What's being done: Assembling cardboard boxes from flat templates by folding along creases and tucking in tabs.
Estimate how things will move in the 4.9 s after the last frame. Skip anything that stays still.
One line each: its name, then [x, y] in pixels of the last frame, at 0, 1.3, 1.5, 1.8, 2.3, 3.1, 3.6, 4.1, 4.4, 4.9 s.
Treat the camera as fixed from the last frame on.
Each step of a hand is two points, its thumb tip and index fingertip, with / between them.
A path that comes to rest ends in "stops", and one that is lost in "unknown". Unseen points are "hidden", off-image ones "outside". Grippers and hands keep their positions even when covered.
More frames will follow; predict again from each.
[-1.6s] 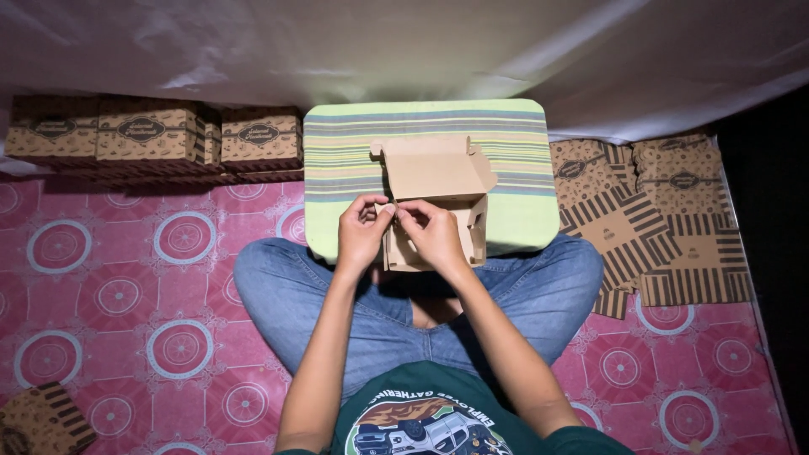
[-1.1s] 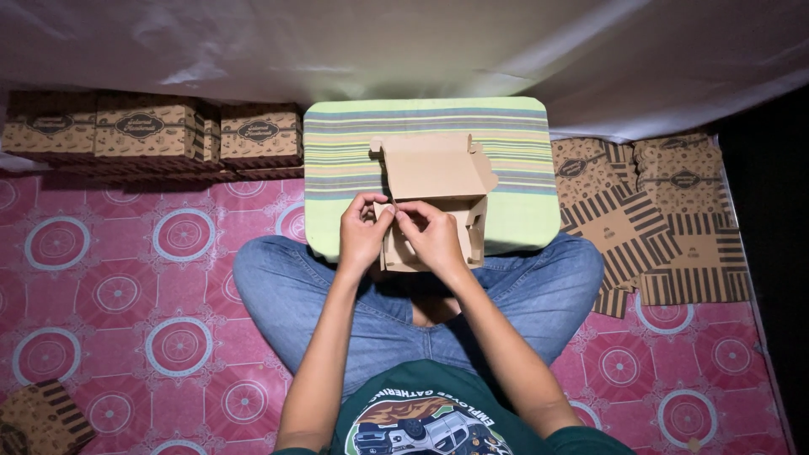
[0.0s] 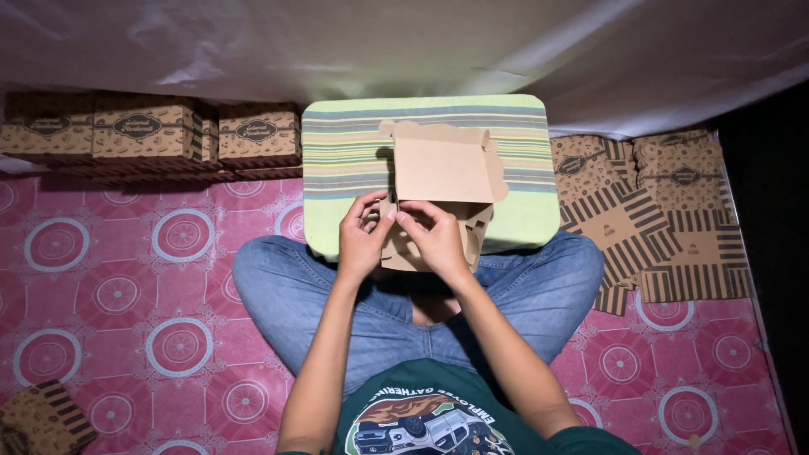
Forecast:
left hand: [394, 214]/[386, 191] [389, 209]/[388, 202] [390, 205]/[385, 195] [486, 210]/[470, 198] [473, 202]/[477, 197] [478, 210]/[484, 199] [478, 215]/[486, 201] [432, 216]/[437, 198] [402, 242]/[390, 226] [392, 202]/[382, 200]
right hand: [400, 218]/[401, 207] [409, 219]/[403, 215] [477, 213]/[477, 205] [482, 211]/[496, 194] [487, 199]/[495, 190] [483, 200]/[490, 190] [483, 203]/[487, 194] [464, 234]/[485, 207] [482, 227]/[487, 215] [473, 198]/[479, 210]

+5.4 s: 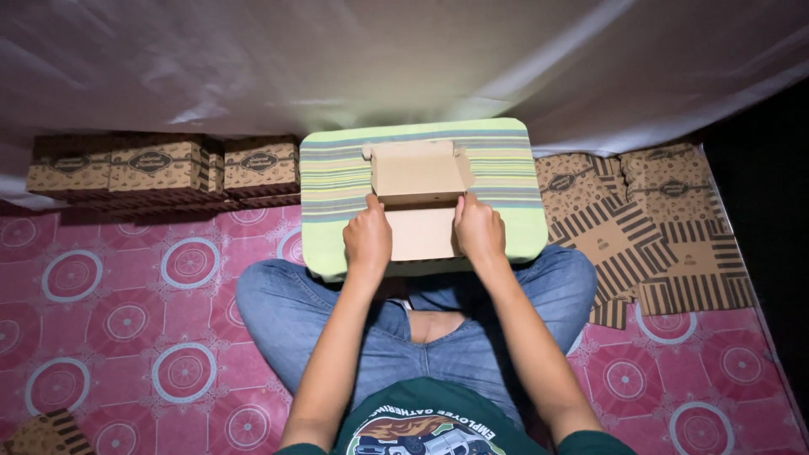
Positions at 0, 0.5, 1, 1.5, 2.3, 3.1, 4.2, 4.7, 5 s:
brown patterned cardboard box: [420, 202] [420, 198] [421, 188] [423, 194] [436, 197] [432, 203] [439, 205] [435, 208] [429, 216]
left hand: [380, 207]/[372, 204] [384, 151]/[358, 155] [377, 158]/[349, 121] [370, 150]/[360, 127] [386, 173]/[387, 154] [382, 169]/[385, 167] [400, 182]/[393, 163] [379, 177]/[379, 163] [371, 177]/[373, 165]
right hand: [460, 200]/[466, 211] [460, 157]/[473, 153] [467, 150]/[477, 116] [478, 142]/[485, 124] [391, 151]/[396, 155] [397, 172]/[395, 164] [404, 181]/[408, 176] [403, 187]/[398, 178] [509, 193]/[524, 183]

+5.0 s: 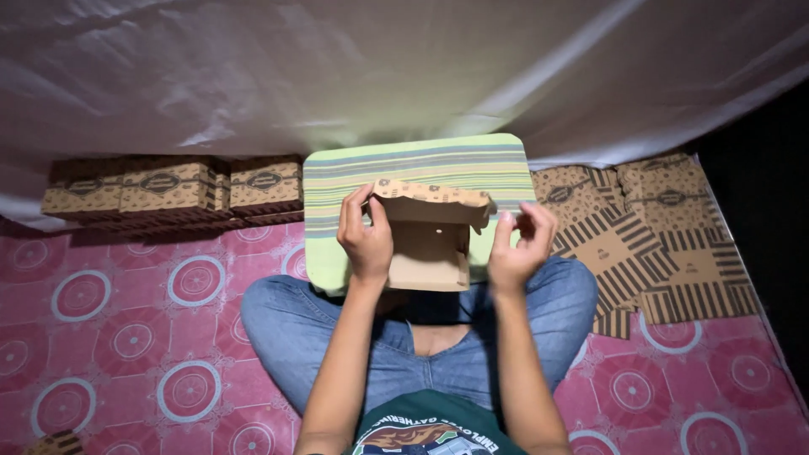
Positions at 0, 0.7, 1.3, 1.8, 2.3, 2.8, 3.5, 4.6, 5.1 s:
brown patterned cardboard box: [429, 233] [424, 238] [420, 246] [418, 246] [422, 248] [424, 249] [421, 242] [426, 222] [428, 231]
left hand: [372, 195]/[373, 183] [365, 196]/[342, 177] [436, 231]/[433, 221] [443, 237]/[441, 225] [436, 233]/[438, 222] [443, 236]/[439, 219] [442, 249]/[452, 233] [371, 208]/[383, 177] [382, 235]/[396, 212]
right hand: [507, 209]/[522, 200] [479, 222]/[481, 219] [446, 233]/[448, 227] [451, 233]/[452, 228] [452, 235]/[447, 227] [446, 240]/[457, 229] [444, 237]/[457, 221] [476, 189]/[467, 169] [480, 215]/[470, 197]

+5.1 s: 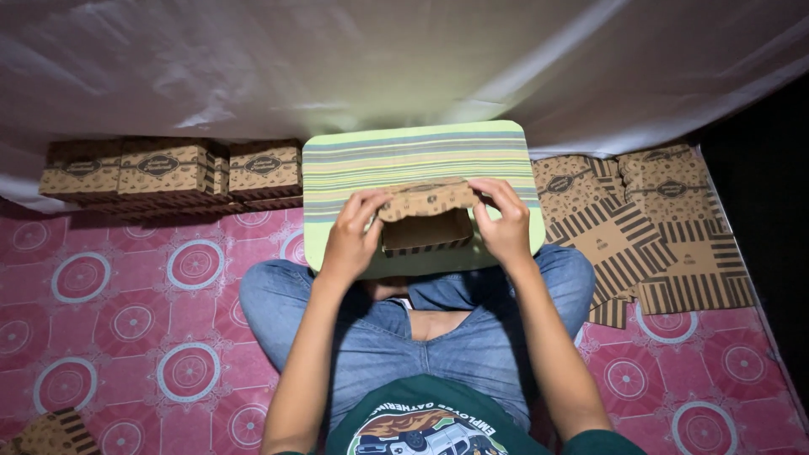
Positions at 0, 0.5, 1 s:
left hand: [379, 220]/[393, 197] [384, 257]/[396, 232] [386, 258]/[398, 234]
right hand: [479, 200]/[469, 182] [473, 242]/[458, 223] [476, 246]/[461, 226]

